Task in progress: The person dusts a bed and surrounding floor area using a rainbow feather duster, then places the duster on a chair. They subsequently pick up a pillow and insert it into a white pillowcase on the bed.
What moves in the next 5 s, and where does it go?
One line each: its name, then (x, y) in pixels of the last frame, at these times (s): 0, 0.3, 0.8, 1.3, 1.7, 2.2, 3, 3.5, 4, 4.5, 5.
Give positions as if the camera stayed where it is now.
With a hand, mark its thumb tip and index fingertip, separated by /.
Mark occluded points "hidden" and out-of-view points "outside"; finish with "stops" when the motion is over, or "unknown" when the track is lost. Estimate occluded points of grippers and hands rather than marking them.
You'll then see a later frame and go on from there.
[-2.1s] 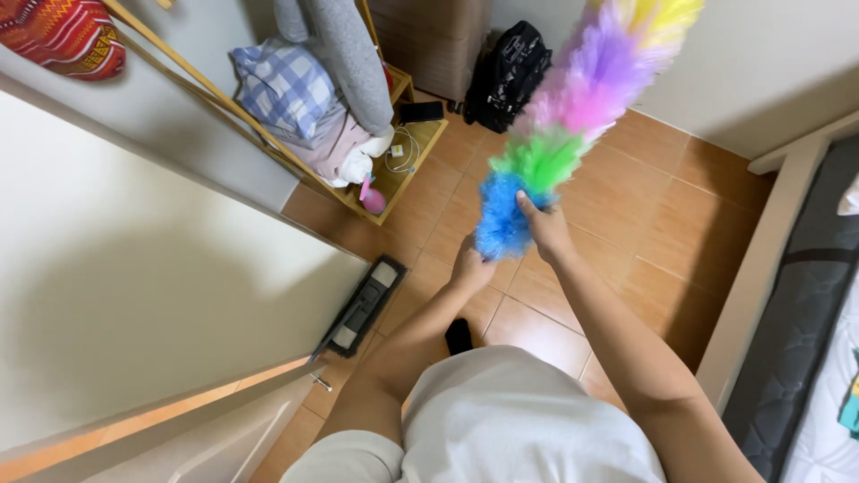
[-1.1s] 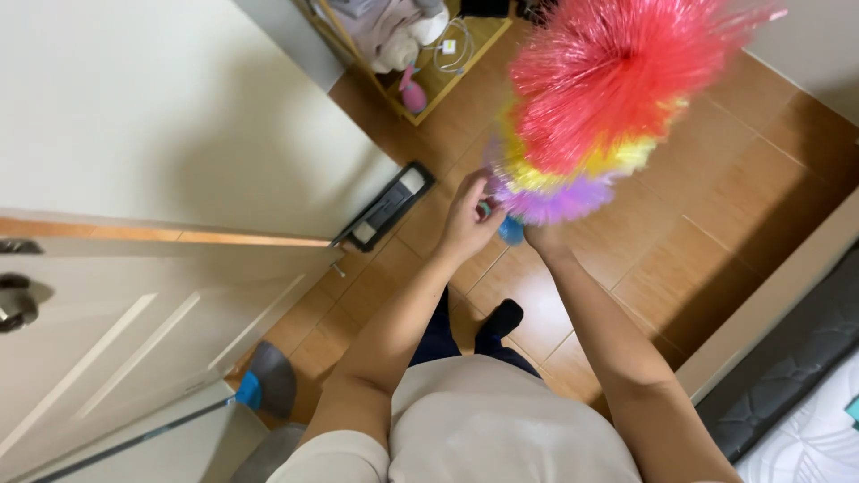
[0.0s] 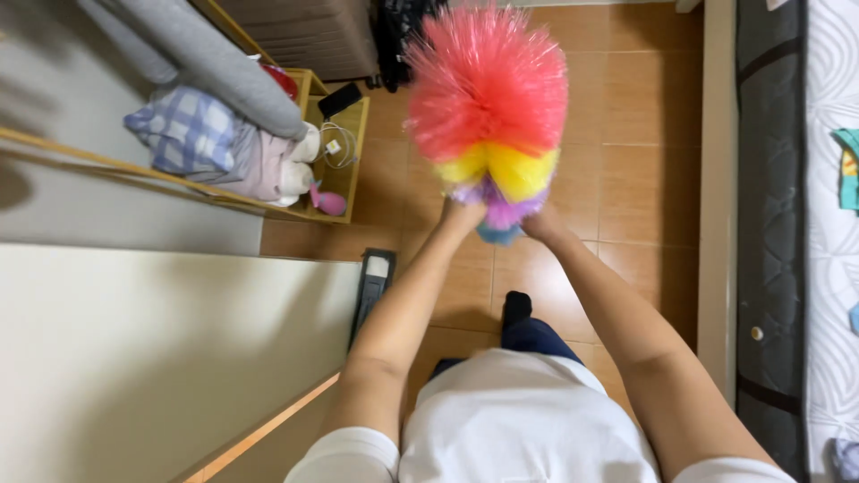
rainbow feather duster: (497, 172) (485, 159) (457, 136) (409, 98) (393, 96) (396, 122) (383, 167) (383, 167) (383, 167) (383, 167) (468, 113)
left hand: (490, 176)/(493, 165) (481, 161)/(482, 143) (445, 153)/(446, 132) (381, 127)/(383, 106) (373, 123)/(375, 101) (374, 140)/(374, 119) (371, 143)/(375, 126) (342, 173)/(342, 171) (398, 204)/(398, 200) (452, 184)/(453, 182) (473, 189)/(474, 185)
right hand: (500, 211)/(500, 187) (513, 162)/(520, 143) (440, 123)/(435, 88) (392, 111)/(389, 80) (370, 116)/(370, 87) (388, 142)/(392, 118) (385, 156)/(382, 151) (383, 209)/(386, 207) (417, 231)/(420, 227) (467, 206)/(467, 206) (475, 206)/(482, 204)

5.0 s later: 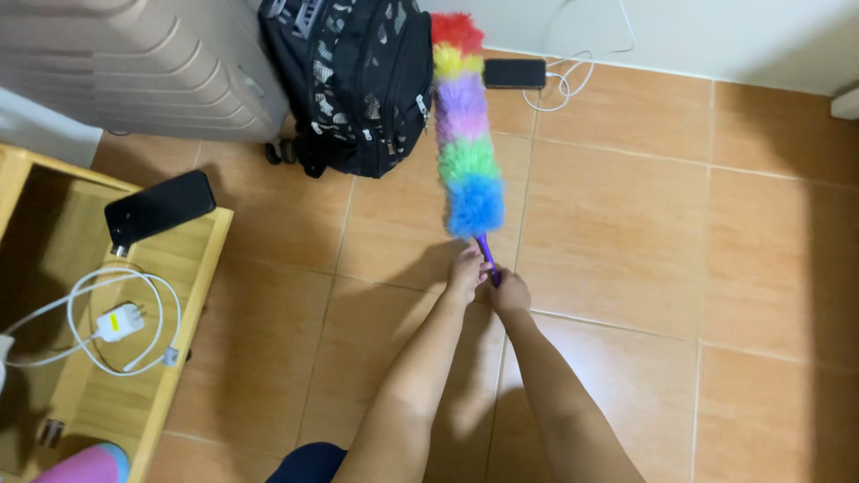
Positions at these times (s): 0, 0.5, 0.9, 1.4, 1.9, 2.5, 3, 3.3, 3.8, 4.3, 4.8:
rainbow feather duster: (466, 144) (439, 118) outside hidden outside hidden hidden hidden hidden hidden hidden
left hand: (482, 252)/(483, 244) (490, 272)/(487, 254) (508, 170)/(501, 140) outside outside outside outside unknown
right hand: (488, 279)/(499, 273) (493, 306)/(493, 294) (555, 260)/(539, 233) unknown

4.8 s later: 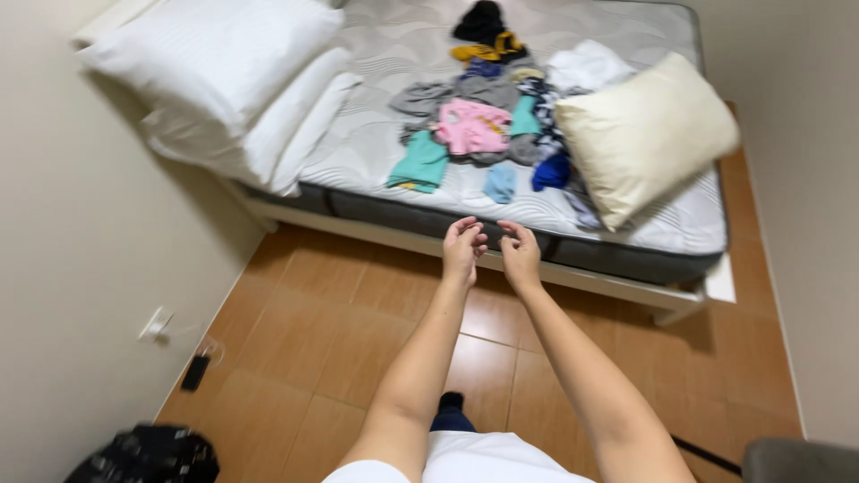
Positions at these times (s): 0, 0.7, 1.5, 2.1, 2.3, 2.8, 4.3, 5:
cream pillow: (644, 137) (644, 137) (644, 137) (644, 137) (644, 137) (644, 137) (608, 124) (627, 116)
left hand: (473, 227)/(470, 219) (684, 205)/(679, 202) (775, 140)/(770, 140) (802, 79)/(796, 79) (792, 74)/(786, 73) (740, 70)/(731, 72) (625, 120)/(619, 123) (648, 110)/(642, 118)
right hand: (502, 235)/(499, 221) (723, 226)/(723, 216) (767, 156)/(763, 152) (811, 101)/(802, 98) (807, 94)/(799, 92) (733, 82)/(720, 85) (652, 111)/(647, 122) (632, 109)/(638, 134)

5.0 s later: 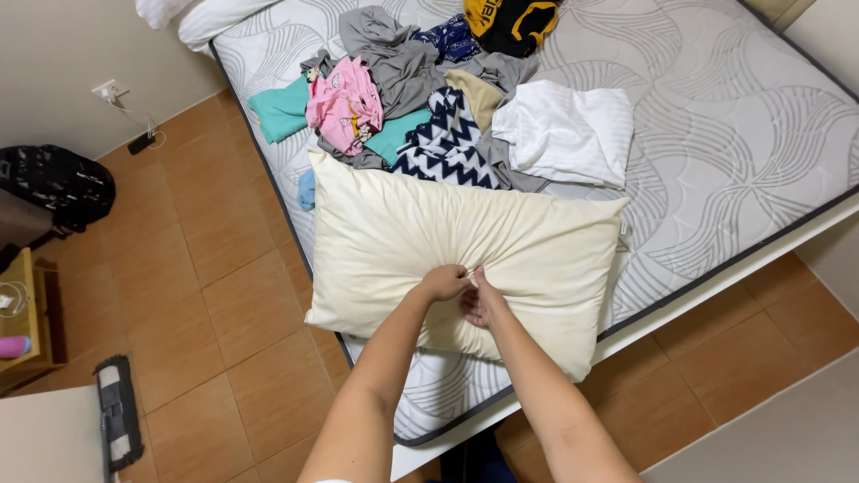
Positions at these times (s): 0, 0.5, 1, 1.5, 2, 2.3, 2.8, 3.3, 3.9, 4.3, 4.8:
cream pillow: (463, 266) (458, 300) (632, 360) (825, 348) (829, 267) outside (844, 120) (825, 96) (817, 102) stops
white pillowcase: (566, 131) (566, 131) (566, 131) (566, 131) (566, 131) (566, 131) (566, 131) (566, 131) (566, 131) (619, 142) (707, 140)
left hand: (469, 283)/(462, 284) (446, 351)/(445, 335) (568, 374)/(561, 370) (755, 345)/(744, 340) (805, 259)/(796, 256) (833, 181)/(829, 177) (809, 140)/(810, 122) (682, 180)/(669, 175) (641, 177)/(635, 179) (731, 158)/(725, 150) (706, 158)/(696, 136)
right hand: (479, 265)/(463, 293) (492, 315)/(485, 329) (626, 355)/(617, 372) (814, 329)/(798, 344) (838, 257)/(829, 268) outside (857, 121)/outside (764, 127)/(755, 143) (710, 209)/(702, 219) (701, 166)/(688, 162) (823, 100)/(803, 97)

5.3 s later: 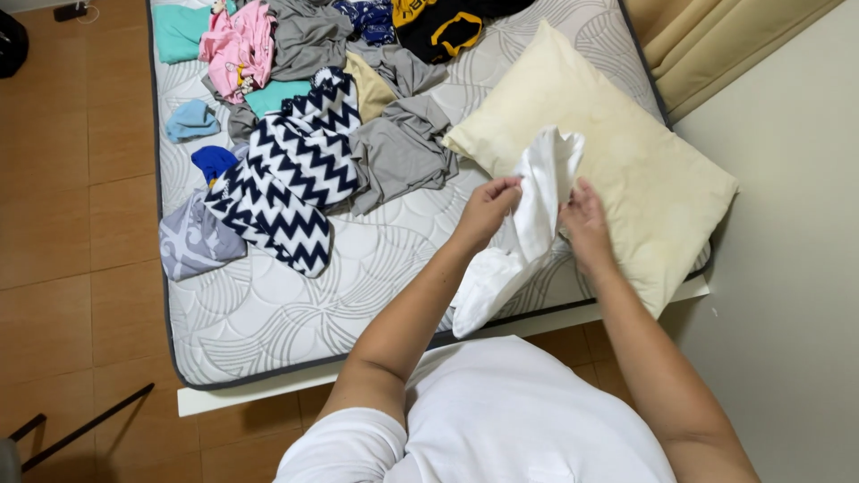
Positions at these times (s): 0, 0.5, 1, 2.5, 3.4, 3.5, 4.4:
white pillowcase: (526, 228) (524, 210) (536, 185) (556, 206) (596, 221) (574, 197) (499, 221)
left hand: (520, 191)/(528, 189) (507, 147)/(514, 134) (521, 224)/(517, 225) (503, 190)/(523, 170) (505, 116)/(514, 104) (493, 86)/(503, 72) (487, 232)/(504, 228)
right hand: (562, 207)/(579, 179) (530, 241)/(530, 241) (596, 148)/(573, 135) (635, 158)/(622, 158) (703, 187)/(691, 189) (680, 188)/(667, 173) (543, 200)/(542, 202)

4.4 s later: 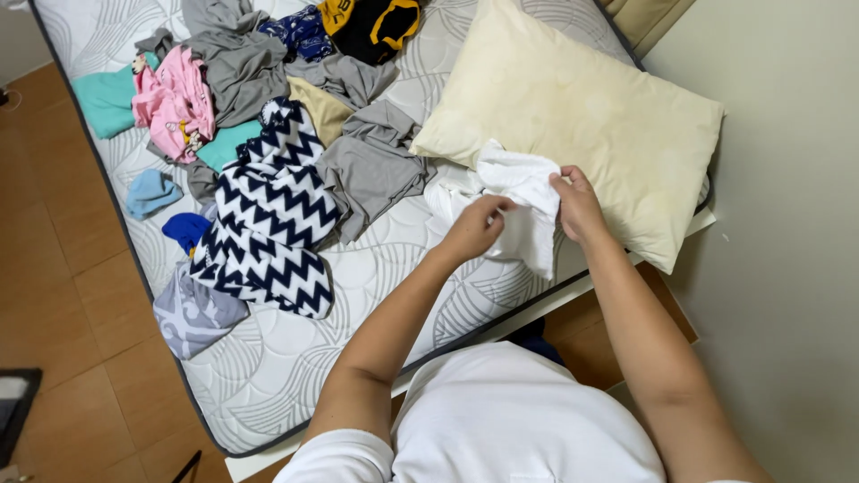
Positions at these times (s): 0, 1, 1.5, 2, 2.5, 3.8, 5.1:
cream pillow: (577, 127) (577, 127) (577, 127) (577, 127) (597, 95) (607, 119) (652, 142)
white pillowcase: (507, 205) (542, 131) (525, 140) (522, 113) (450, 75) (430, 110) (491, 105)
left hand: (501, 223)/(517, 214) (522, 69)/(521, 52) (543, 88)/(544, 94) (505, 47)/(508, 46) outside (407, 63)/(414, 62) (607, 88)/(608, 83)
right hand: (549, 174)/(548, 175) (622, 89)/(611, 90) (597, 84)/(583, 88) (569, 130)/(540, 168) (589, 158)/(591, 161) (496, 86)/(499, 74) (528, 128)/(538, 119)

